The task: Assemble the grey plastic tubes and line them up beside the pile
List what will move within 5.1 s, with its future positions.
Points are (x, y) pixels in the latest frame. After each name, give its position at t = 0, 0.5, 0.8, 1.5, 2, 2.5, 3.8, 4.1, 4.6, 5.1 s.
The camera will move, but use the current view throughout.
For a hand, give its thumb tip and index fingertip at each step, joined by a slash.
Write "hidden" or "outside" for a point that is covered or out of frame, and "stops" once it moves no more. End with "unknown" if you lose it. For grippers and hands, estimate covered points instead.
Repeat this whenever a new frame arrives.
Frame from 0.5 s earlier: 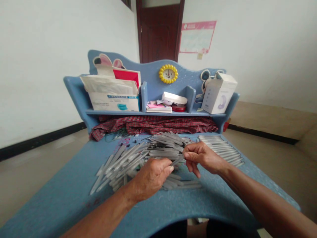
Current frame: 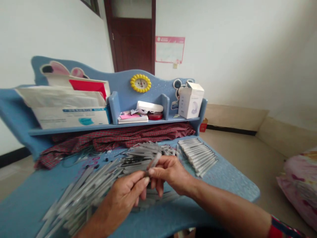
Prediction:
grey plastic tube: (150, 169) (189, 139) (187, 141) (186, 143) (186, 143) hidden hidden hidden hidden hidden
grey plastic tube: hidden hidden hidden hidden (148, 167) (139, 164) (105, 163) (101, 163) (104, 164) (111, 165)
left hand: (148, 180)/(145, 195) (146, 178)/(147, 169) (146, 181)/(148, 173) (139, 178)/(142, 173) (138, 178)/(142, 171) (138, 171)/(141, 172) (108, 160)/(110, 163) (105, 160)/(107, 164) (107, 161)/(108, 164) (115, 163)/(115, 166)
right hand: (149, 170)/(148, 173) (191, 141)/(189, 141) (195, 145)/(193, 148) (163, 166)/(165, 164) (156, 167)/(159, 169) (153, 165)/(158, 168) (160, 168)/(161, 176) (165, 170)/(166, 178) (164, 170)/(166, 178) (162, 171)/(163, 178)

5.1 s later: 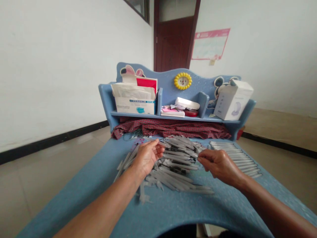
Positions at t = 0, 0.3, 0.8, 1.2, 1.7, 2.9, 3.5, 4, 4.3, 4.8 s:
grey plastic tube: (158, 142) (169, 146) (168, 143) (169, 145) (170, 147) (172, 150) (172, 149) (173, 150) (173, 150) (172, 147)
small black pen tip: hidden hidden hidden hidden (192, 158) (184, 166) (186, 157) stops
left hand: (160, 141)/(161, 144) (168, 145)/(169, 146) (167, 143)/(170, 146) (169, 144)/(171, 146) (170, 146)/(172, 148) (175, 149)/(176, 153) (173, 147)/(173, 149) stops
right hand: (199, 159)/(199, 165) (186, 154)/(188, 158) (197, 158)/(196, 159) (198, 161)/(195, 160) (195, 161)/(192, 160) (185, 168)/(184, 159) (186, 156)/(186, 154) (183, 159)/(184, 163) (183, 159)/(184, 164) (184, 156)/(185, 163)

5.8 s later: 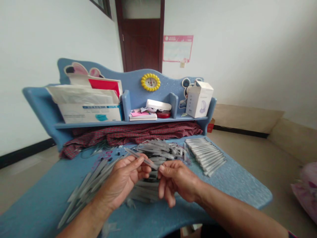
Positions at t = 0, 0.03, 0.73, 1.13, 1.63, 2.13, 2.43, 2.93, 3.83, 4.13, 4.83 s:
grey plastic tube: (142, 159) (142, 159) (139, 161) (133, 161) (136, 166) (139, 173) (143, 172) (157, 172) (158, 180) (158, 179) (155, 182)
small black pen tip: (159, 169) (159, 169) (162, 170) (155, 170) (153, 183) (140, 200) hidden hidden hidden hidden hidden
left hand: (146, 160)/(148, 159) (146, 160)/(148, 159) (146, 161)/(148, 161) (141, 158)/(142, 160) (145, 161)/(146, 164) (150, 165)/(152, 174) (152, 170)/(154, 180) (160, 181)/(163, 181) (161, 186)/(161, 195) (162, 184)/(159, 195) (162, 185)/(155, 198)
right hand: (159, 166)/(158, 178) (160, 167)/(158, 179) (166, 166)/(164, 179) (167, 178)/(166, 179) (184, 155)/(181, 152) (176, 153)/(178, 153) (182, 153)/(182, 155) (181, 162)/(182, 164) (179, 173)/(177, 174) (176, 168)/(175, 168) (171, 173)/(172, 177)

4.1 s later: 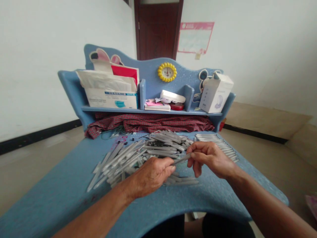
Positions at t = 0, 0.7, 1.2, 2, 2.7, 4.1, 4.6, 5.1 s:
grey plastic tube: (173, 163) (171, 165) (174, 164) (210, 132) (207, 134) (208, 132) hidden hidden
left hand: (174, 168)/(171, 178) (174, 170)/(167, 180) (175, 169)/(169, 179) (174, 165)/(175, 156) (171, 163)/(173, 157) (165, 149)/(166, 149) (162, 145)/(163, 150) (161, 144)/(162, 151)
right hand: (189, 156)/(188, 156) (185, 160)/(184, 164) (183, 162)/(183, 166) (219, 136)/(214, 137) (209, 142)/(206, 143) (173, 162)/(174, 166) (191, 148)/(191, 149) (187, 148)/(187, 149)

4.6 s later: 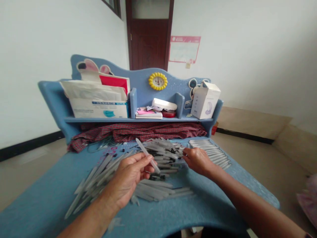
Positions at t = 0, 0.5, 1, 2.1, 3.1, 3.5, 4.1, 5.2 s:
grey plastic tube: (148, 155) (146, 155) (145, 154) (140, 154) (143, 153) (142, 154) (141, 154) (146, 157)
left hand: (153, 156)/(155, 162) (152, 156)/(154, 163) (151, 156)/(152, 162) (142, 154)/(141, 155) (143, 154)/(145, 154) (143, 154)/(145, 155) (143, 154)/(145, 155) (148, 157)/(148, 157)
right hand: (184, 157)/(185, 157) (180, 157)/(181, 158) (175, 160)/(175, 164) (188, 175)/(191, 183) (164, 176)/(164, 178) (161, 176)/(159, 176) (163, 174)/(161, 175) (161, 165)/(164, 163)

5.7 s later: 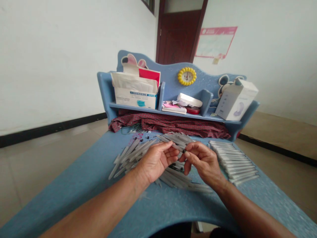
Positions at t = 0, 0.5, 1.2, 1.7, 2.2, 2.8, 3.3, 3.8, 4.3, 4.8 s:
grey plastic tube: (171, 143) (172, 143) (172, 145) (171, 144) (173, 145) (171, 144) (173, 144) (174, 141) (177, 140) (171, 142)
small black pen tip: (184, 151) (186, 151) (187, 152) (186, 155) (187, 154) (184, 157) (186, 156) (187, 153) (188, 153) (180, 160)
left hand: (173, 144)/(175, 145) (172, 143)/(175, 145) (174, 145)/(175, 147) (176, 146)/(176, 147) (176, 145)/(177, 147) (177, 146)/(177, 148) (178, 147)/(177, 148) (181, 147)/(179, 145) (182, 144)/(181, 144) (174, 139)/(174, 141)
right hand: (187, 154)/(188, 151) (189, 156)/(189, 154) (189, 158)/(188, 156) (188, 160)/(186, 157) (188, 156)/(185, 161) (186, 159)/(187, 168) (187, 159)/(189, 166) (188, 156)/(189, 162) (188, 153)/(188, 162) (190, 153)/(190, 158)

